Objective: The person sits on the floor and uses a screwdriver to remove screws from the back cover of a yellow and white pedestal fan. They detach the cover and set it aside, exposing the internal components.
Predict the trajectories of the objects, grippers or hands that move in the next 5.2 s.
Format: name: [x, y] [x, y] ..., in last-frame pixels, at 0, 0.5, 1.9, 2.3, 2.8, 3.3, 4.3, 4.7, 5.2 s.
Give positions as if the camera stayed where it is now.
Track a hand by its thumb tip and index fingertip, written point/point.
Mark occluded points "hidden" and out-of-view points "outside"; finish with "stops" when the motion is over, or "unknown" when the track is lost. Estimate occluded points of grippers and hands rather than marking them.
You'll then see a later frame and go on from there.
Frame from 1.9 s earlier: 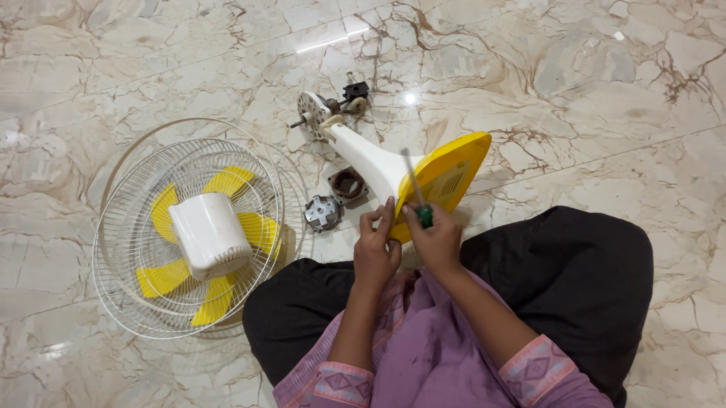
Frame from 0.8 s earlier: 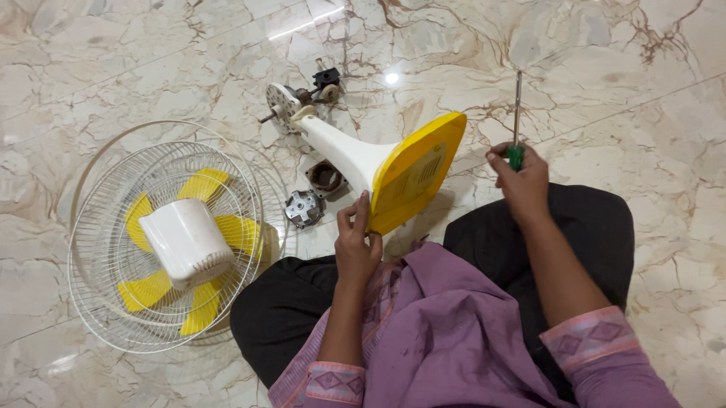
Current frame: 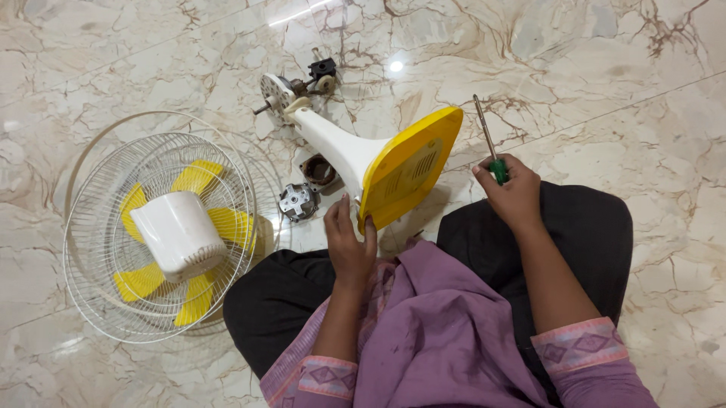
green-handled screwdriver: [492, 153] [578, 135] [511, 143] [456, 198] [413, 238] [413, 240] [412, 239] [412, 239] [408, 245]
left hand: [368, 219]/[345, 196] [462, 217]/[474, 198] [464, 226]/[468, 205] [362, 236]/[350, 218] [357, 225]/[347, 205] stops
right hand: [477, 166]/[485, 168] [549, 147]/[546, 152] [498, 160]/[496, 153] [453, 211]/[467, 193] [418, 250]/[422, 232] [415, 252]/[421, 234] [417, 252]/[422, 235] [415, 253]/[421, 236] [415, 254]/[414, 248]

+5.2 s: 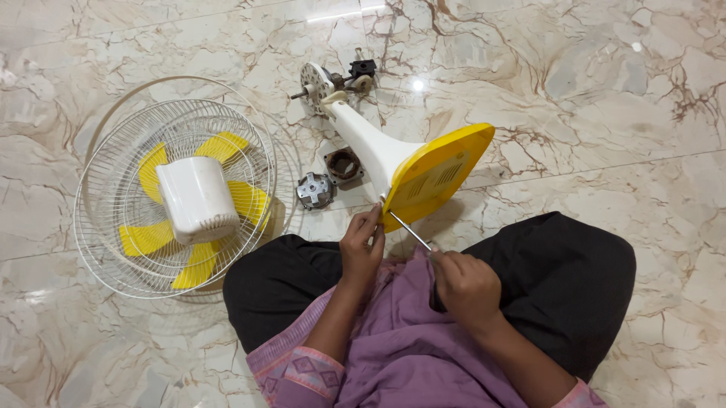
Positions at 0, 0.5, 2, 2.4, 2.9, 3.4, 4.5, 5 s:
green-handled screwdriver: [430, 250] [426, 255] [417, 257] [417, 255] [423, 239] [415, 259] [417, 259] [417, 243]
right hand: [435, 261]/[435, 255] [423, 265]/[433, 259] [417, 266]/[411, 248] [417, 268]/[409, 247] [436, 253]/[428, 233] [416, 273]/[412, 258] [422, 264]/[411, 254] [425, 265]/[419, 243]

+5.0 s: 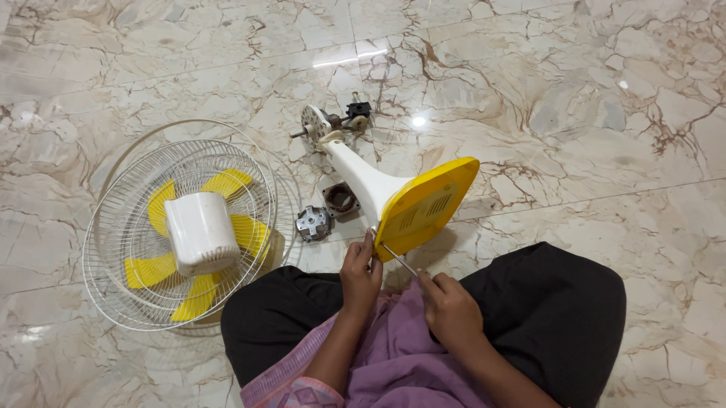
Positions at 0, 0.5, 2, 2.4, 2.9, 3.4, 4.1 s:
green-handled screwdriver: [416, 273] [416, 292] [417, 288] [422, 288] [416, 296] [423, 276] [423, 290]
right hand: [425, 296]/[419, 273] [411, 297]/[403, 291] [420, 292]/[412, 286] [427, 291]/[419, 279] [425, 290]/[406, 293] [429, 292]/[427, 272] [426, 307]/[422, 283]

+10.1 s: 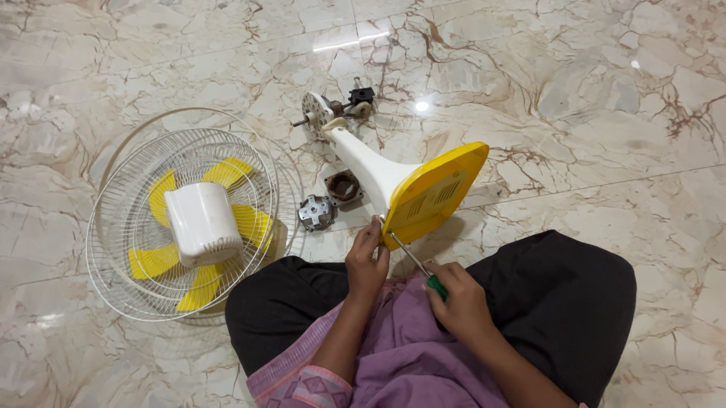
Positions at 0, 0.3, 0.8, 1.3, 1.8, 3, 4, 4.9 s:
green-handled screwdriver: [429, 277] [428, 287] [431, 279] [430, 274] [429, 283] [441, 268] [438, 271] [438, 260]
right hand: [430, 290]/[429, 266] [428, 286]/[419, 273] [434, 281]/[423, 267] [428, 286]/[434, 260] [428, 290]/[423, 276] [446, 281]/[447, 262] [443, 284]/[444, 264] [443, 273]/[442, 254]

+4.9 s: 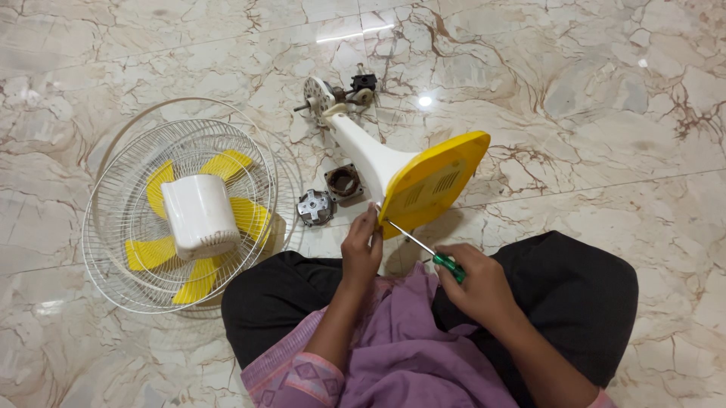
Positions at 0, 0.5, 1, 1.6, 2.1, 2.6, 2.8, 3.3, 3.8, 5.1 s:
green-handled screwdriver: [434, 255] [434, 227] [422, 238] [429, 227] [419, 238] [432, 223] stops
white fan stand with yellow base: [398, 169] [397, 147] stops
left hand: [376, 231]/[374, 203] [376, 209]/[374, 183] stops
right hand: [439, 268]/[439, 249] [441, 230]/[442, 227] [427, 239]/[418, 247] [431, 236]/[436, 221] [419, 243]/[414, 243] [438, 231]/[435, 221] [435, 228]/[437, 219] [442, 240]/[431, 232] [438, 241]/[433, 230] [435, 237]/[435, 222]

